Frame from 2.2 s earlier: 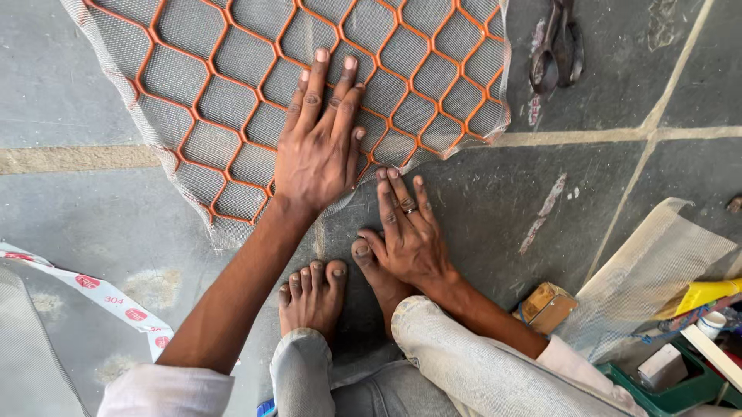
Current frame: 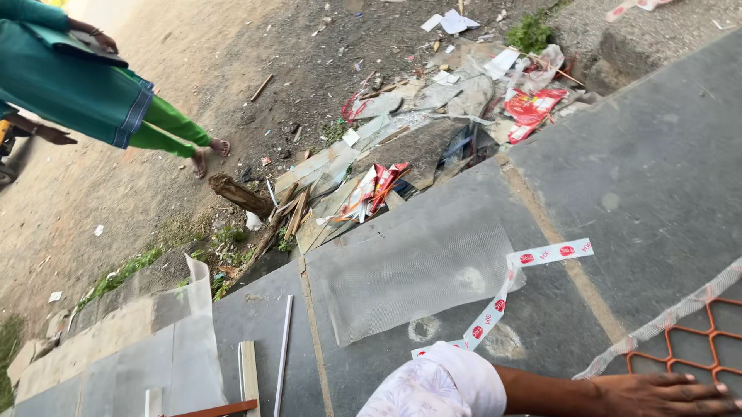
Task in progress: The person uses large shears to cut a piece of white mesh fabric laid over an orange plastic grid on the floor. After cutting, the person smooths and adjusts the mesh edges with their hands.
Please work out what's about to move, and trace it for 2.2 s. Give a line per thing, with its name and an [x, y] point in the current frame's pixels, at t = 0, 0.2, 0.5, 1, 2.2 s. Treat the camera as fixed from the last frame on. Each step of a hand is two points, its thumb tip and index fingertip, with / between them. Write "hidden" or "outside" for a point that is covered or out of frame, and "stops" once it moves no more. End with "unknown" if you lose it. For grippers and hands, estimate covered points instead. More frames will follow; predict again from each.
orange grid panel with white mesh: [690, 353] outside outside outside outside
left hand: outside/[722, 415] outside outside/[670, 397] outside outside

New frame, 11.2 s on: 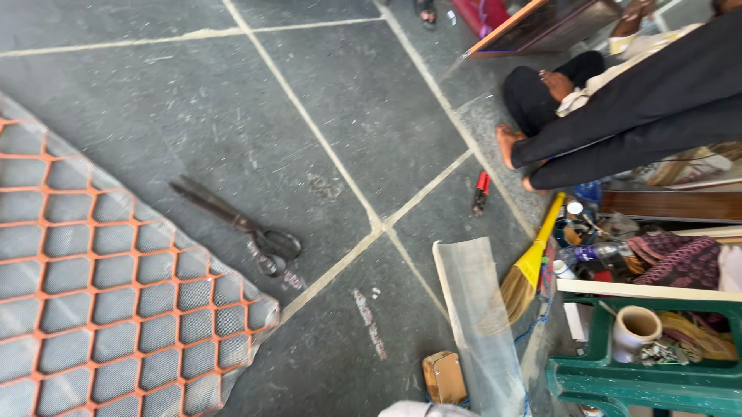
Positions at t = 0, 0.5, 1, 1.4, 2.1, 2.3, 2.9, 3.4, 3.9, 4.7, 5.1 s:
orange grid panel with white mesh: hidden hidden hidden [15, 354] [38, 357] [41, 364] [53, 379] [74, 381] [73, 381] [84, 379] [27, 336]

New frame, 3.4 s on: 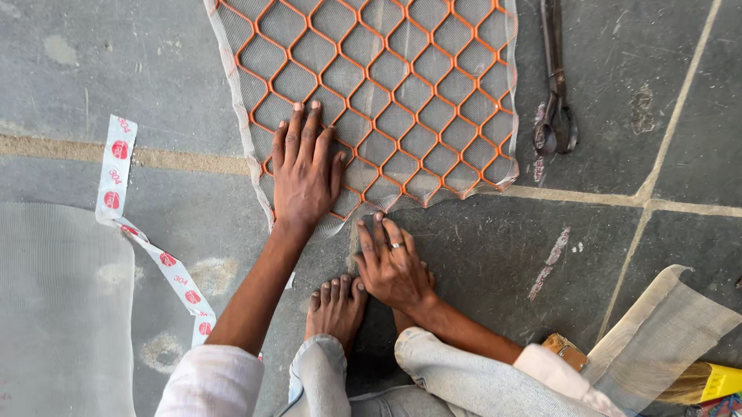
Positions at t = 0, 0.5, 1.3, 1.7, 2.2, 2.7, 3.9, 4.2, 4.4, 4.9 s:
orange grid panel with white mesh: [371, 98] [369, 99] [373, 104] [378, 37] outside outside [362, 88] [364, 84] [368, 93] [369, 95]
right hand: [358, 255]/[363, 221] [355, 244]/[362, 224] [356, 248]/[362, 220] [351, 253]/[360, 224] [368, 241]/[370, 212] [346, 235]/[358, 205] [390, 240]/[395, 222] [369, 246]/[381, 215] [389, 247]/[405, 212] [373, 256]/[408, 207]

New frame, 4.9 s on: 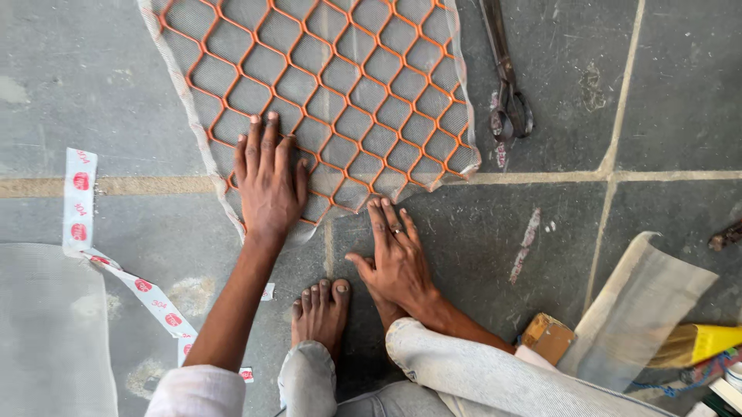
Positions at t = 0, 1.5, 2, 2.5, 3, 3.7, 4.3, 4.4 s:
orange grid panel with white mesh: [325, 98] [331, 99] [362, 102] [371, 118] [369, 119] [373, 119] [374, 116] [374, 113]
left hand: [302, 158]/[288, 134] [304, 157]/[290, 136] [336, 165]/[329, 149] [305, 149]/[292, 122] [330, 160]/[324, 124] [331, 161]/[327, 124] [342, 165]/[331, 122] [343, 164]/[332, 122]
right hand: [350, 255]/[376, 203] [387, 240]/[381, 203] [356, 231]/[348, 203] [340, 238]/[330, 221] [346, 232]/[337, 220] [340, 220]/[334, 191] [337, 222]/[340, 202] [337, 221]/[341, 196]

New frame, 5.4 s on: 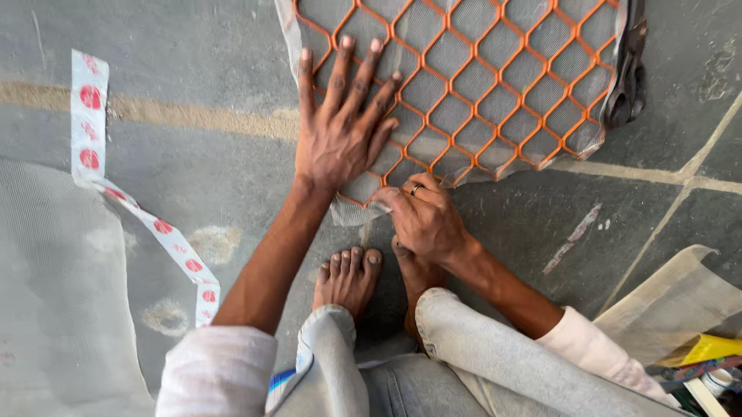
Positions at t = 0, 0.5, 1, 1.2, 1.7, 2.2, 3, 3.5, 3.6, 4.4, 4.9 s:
orange grid panel with white mesh: [452, 81] [457, 76] [455, 71] [452, 76] [457, 82] [454, 80] [481, 100] [478, 101] stops
left hand: [402, 123]/[397, 76] [403, 125]/[402, 71] [402, 125]/[398, 73] [402, 120]/[399, 71] [402, 119]/[399, 70] [395, 116]/[396, 70] [423, 135]/[423, 93] stops
right hand: [389, 202]/[381, 190] [381, 190]/[386, 121] [393, 195]/[379, 110] [392, 192]/[381, 101] [386, 194]/[375, 107] [376, 204]/[376, 157] [386, 233]/[392, 227] [387, 208]/[398, 183] [386, 209]/[401, 183] [396, 216]/[401, 187] [404, 211]/[417, 188]

